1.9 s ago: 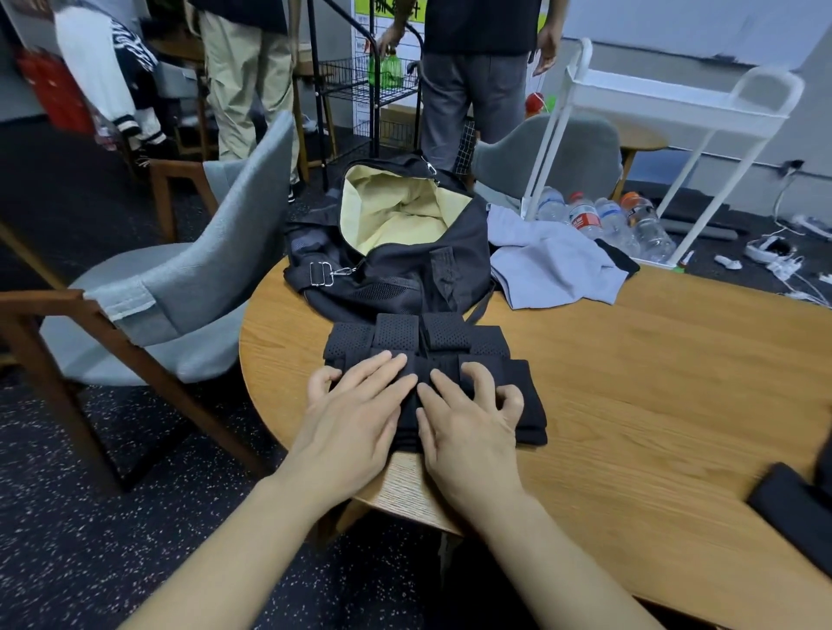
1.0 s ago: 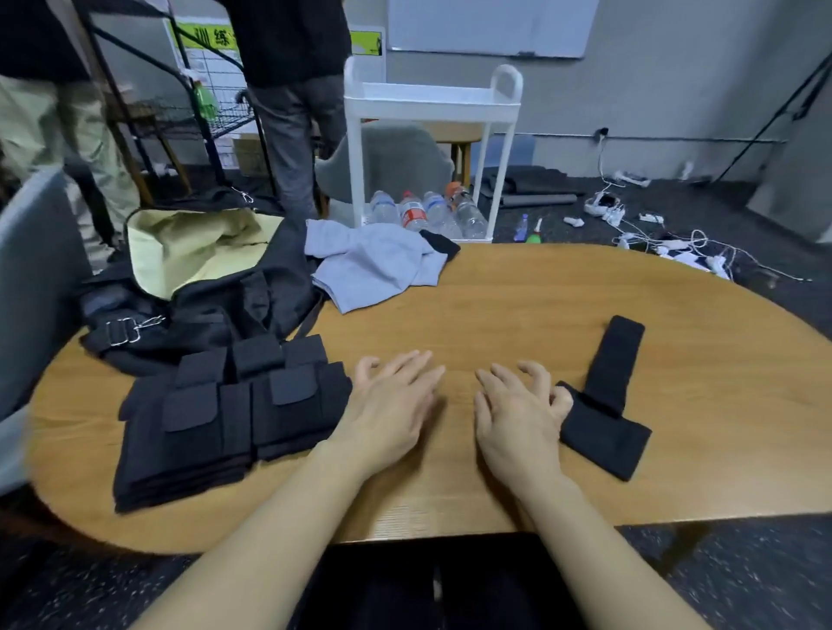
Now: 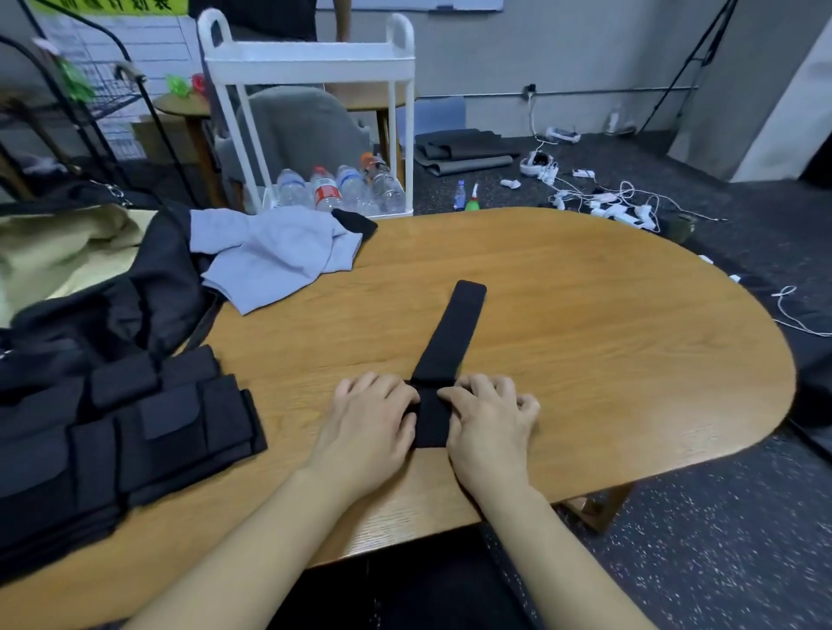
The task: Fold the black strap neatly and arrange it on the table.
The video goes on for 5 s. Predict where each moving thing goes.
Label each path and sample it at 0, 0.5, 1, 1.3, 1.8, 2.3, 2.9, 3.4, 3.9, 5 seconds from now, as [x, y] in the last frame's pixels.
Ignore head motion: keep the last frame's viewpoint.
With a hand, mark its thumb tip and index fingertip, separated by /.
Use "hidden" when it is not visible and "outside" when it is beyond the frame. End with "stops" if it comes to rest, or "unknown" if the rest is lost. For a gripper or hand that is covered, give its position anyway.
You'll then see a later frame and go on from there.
black wrist strap: [433, 396] [383, 425] [392, 436] [393, 436] [390, 430] [386, 426] [398, 389] [399, 389] [391, 396] [397, 408]
left hand: [411, 413]/[414, 409] [353, 447]/[354, 434] [359, 453]/[364, 433] [361, 451]/[365, 431] [362, 454]/[364, 427] [341, 479]/[358, 442] [362, 408]/[364, 384] [378, 394]/[344, 350] [377, 427]/[386, 371] [358, 424]/[364, 404]
right hand: [458, 422]/[443, 401] [413, 423]/[394, 416] [385, 377]/[365, 363] [397, 339]/[366, 330] [406, 346]/[387, 332] [400, 450]/[392, 414] [409, 403]/[407, 387] [415, 383]/[439, 356] [404, 395]/[394, 378] [421, 412]/[409, 403]

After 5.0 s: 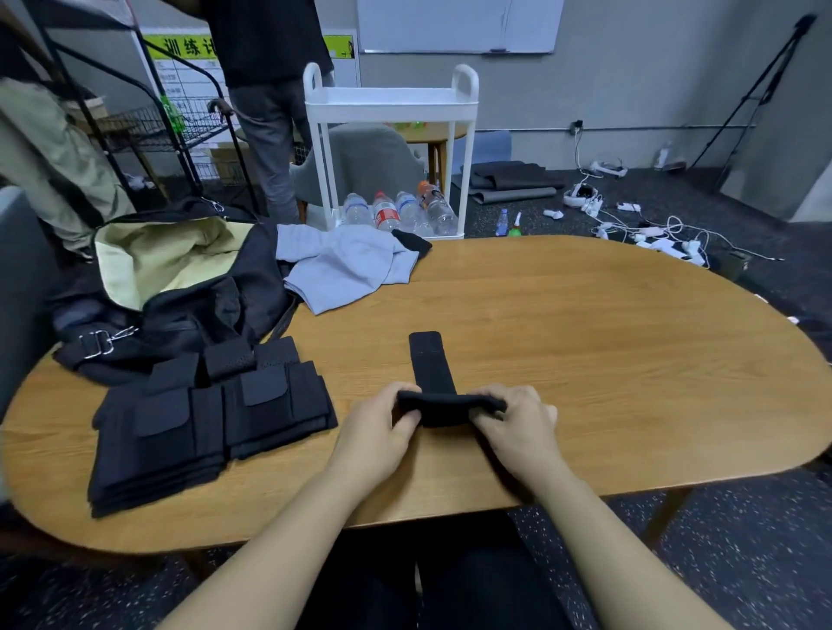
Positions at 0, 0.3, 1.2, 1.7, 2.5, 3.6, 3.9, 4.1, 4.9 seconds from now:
black wrist strap: [446, 405] [435, 382] [430, 392] [424, 409] [422, 414] [437, 407] [411, 403] [345, 394] [275, 389]
left hand: [418, 408]/[424, 393] [414, 389]/[392, 347] [415, 399]/[419, 364] [410, 424]/[415, 385] [410, 424]/[408, 383] [412, 405]/[404, 354] [374, 389]/[365, 338] [311, 384]/[307, 342] [236, 403]/[238, 378]
right hand: [472, 405]/[461, 396] [462, 377]/[468, 366] [435, 403]/[433, 392] [430, 386]/[434, 355] [440, 407]/[425, 396] [451, 392]/[470, 375] [423, 384]/[443, 362] [363, 374]/[383, 350] [298, 366]/[312, 339]

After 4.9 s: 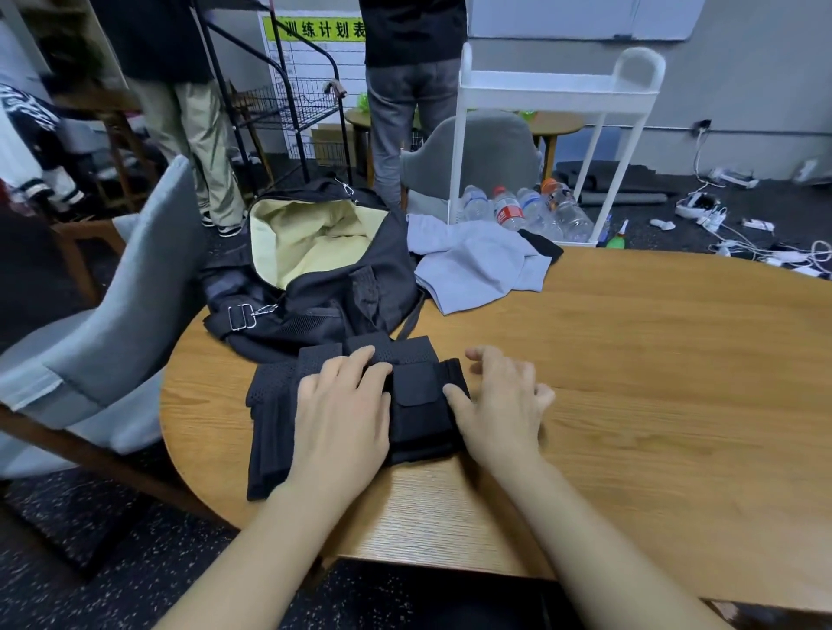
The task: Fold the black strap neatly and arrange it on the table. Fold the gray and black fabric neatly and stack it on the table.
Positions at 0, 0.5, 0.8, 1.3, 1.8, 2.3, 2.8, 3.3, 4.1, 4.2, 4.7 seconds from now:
black wrist strap: [419, 396] [418, 398] [436, 398] [402, 393] stops
gray fabric sleeve: [473, 269] [473, 269] [473, 269] [473, 269] [473, 269] [480, 275] [496, 300] [536, 349] [605, 384] [632, 412] [727, 478]
pile of gray and black fabric sleeves: [485, 243] [485, 243] [485, 243] [485, 243] [485, 243] [472, 245] [487, 265] [526, 303] [534, 319] stops
left hand: [382, 406]/[386, 379] [385, 443]/[399, 408] [389, 408]/[413, 381] [474, 320]/[492, 299] [484, 269]/[496, 243] [480, 270]/[473, 244] [497, 293]/[492, 268] [537, 339]/[529, 303] [571, 386]/[562, 317] [604, 410]/[594, 340] [697, 448]/[679, 432]
right hand: [449, 376]/[464, 349] [441, 434]/[435, 406] [471, 402]/[453, 379] [538, 357]/[526, 344] [526, 291]/[516, 283] [485, 252]/[490, 237] [504, 281]/[508, 267] [549, 331]/[550, 304] [673, 402]/[650, 368] [706, 418]/[673, 382] [773, 421]/[773, 371]

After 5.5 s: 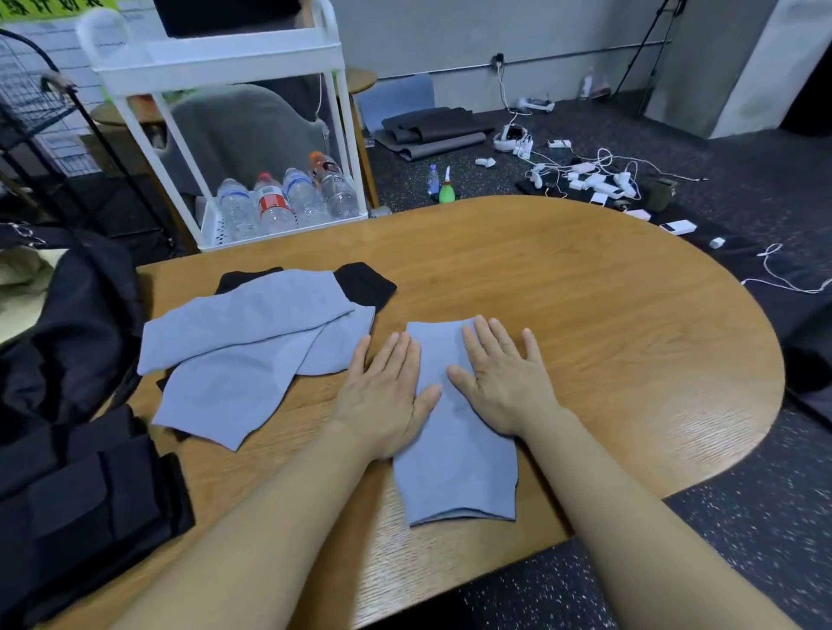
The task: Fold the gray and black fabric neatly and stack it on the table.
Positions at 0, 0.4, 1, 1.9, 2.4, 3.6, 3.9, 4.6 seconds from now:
gray fabric sleeve: [451, 423] [453, 420] [449, 423] [451, 426] [451, 399] [445, 390] [455, 389] [454, 391]
left hand: [436, 385]/[415, 334] [413, 383]/[399, 331] [437, 459]/[416, 385] [416, 495]/[422, 486] [412, 406]/[406, 430] [458, 489]/[443, 408] [429, 432]/[421, 389] [450, 421]/[450, 401]
right hand: [452, 363]/[469, 321] [475, 358]/[492, 319] [457, 445]/[485, 388] [477, 536]/[456, 454] [489, 417]/[491, 426] [490, 453]/[479, 423] [467, 475]/[463, 445] [490, 390]/[473, 375]

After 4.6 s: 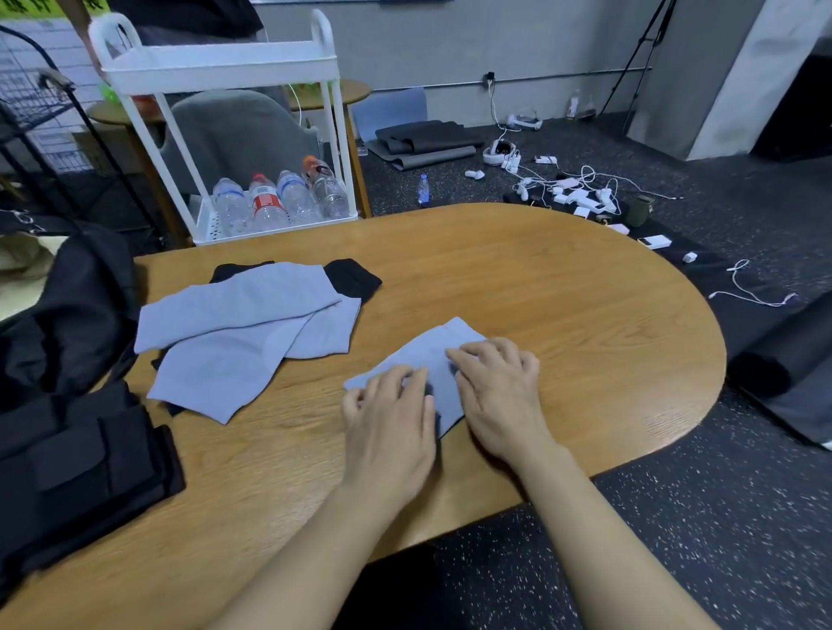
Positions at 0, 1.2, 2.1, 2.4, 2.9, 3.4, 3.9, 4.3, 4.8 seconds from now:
gray fabric sleeve: [429, 370] [435, 396] [405, 416] [402, 417] [400, 405] [401, 396] [396, 382] [397, 397] [398, 388]
left hand: [424, 396]/[426, 381] [414, 404]/[418, 409] [381, 439]/[380, 424] [381, 497]/[381, 470] [381, 418]/[375, 419] [367, 389]/[359, 407] [383, 434]/[397, 397] [369, 448]/[377, 402] [379, 432]/[375, 437]
right hand: [462, 372]/[448, 360] [463, 402]/[462, 397] [441, 440]/[436, 425] [443, 486]/[425, 447] [433, 414]/[443, 429] [434, 394]/[447, 390] [407, 425]/[409, 387] [418, 456]/[434, 387] [415, 449]/[413, 400]

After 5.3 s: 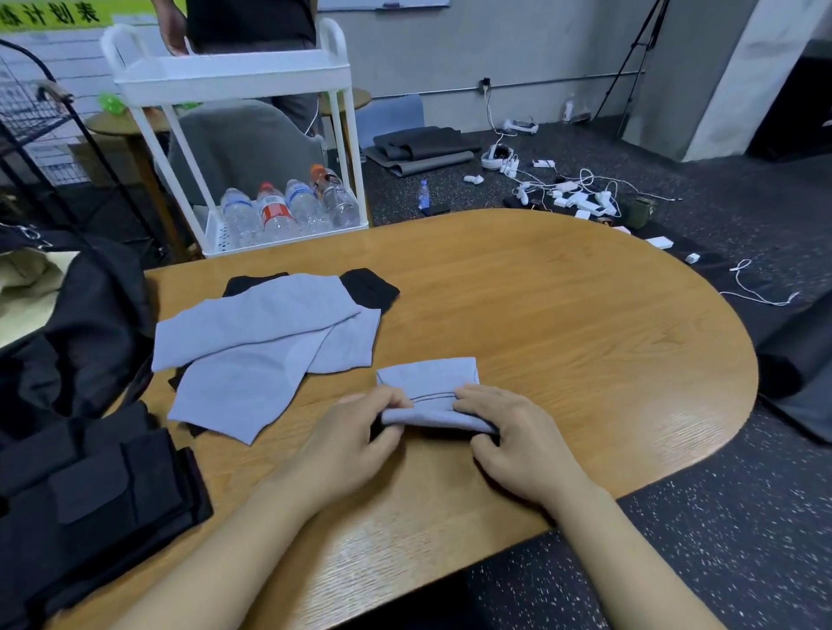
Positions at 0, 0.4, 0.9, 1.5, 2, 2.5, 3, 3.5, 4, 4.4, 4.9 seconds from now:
gray fabric sleeve: [432, 396] [431, 372] [430, 375] [428, 377] [430, 378] [450, 368] [487, 326] [507, 286] stops
left hand: [399, 423]/[408, 416] [395, 361]/[386, 381] [387, 360]/[368, 348] [414, 401]/[392, 358] [410, 409]/[394, 369] [438, 393]/[429, 368] [464, 340]/[466, 312] [485, 294]/[491, 272] [457, 295]/[459, 266] [313, 369]/[312, 322] [254, 397]/[263, 349]
right hand: [481, 434]/[451, 408] [460, 354]/[466, 370] [473, 347]/[489, 336] [445, 395]/[450, 368] [479, 400]/[470, 366] [484, 410]/[471, 396] [500, 368]/[494, 352] [509, 315]/[507, 306] [492, 319]/[493, 300] [390, 386]/[382, 371] [313, 355]/[323, 362]

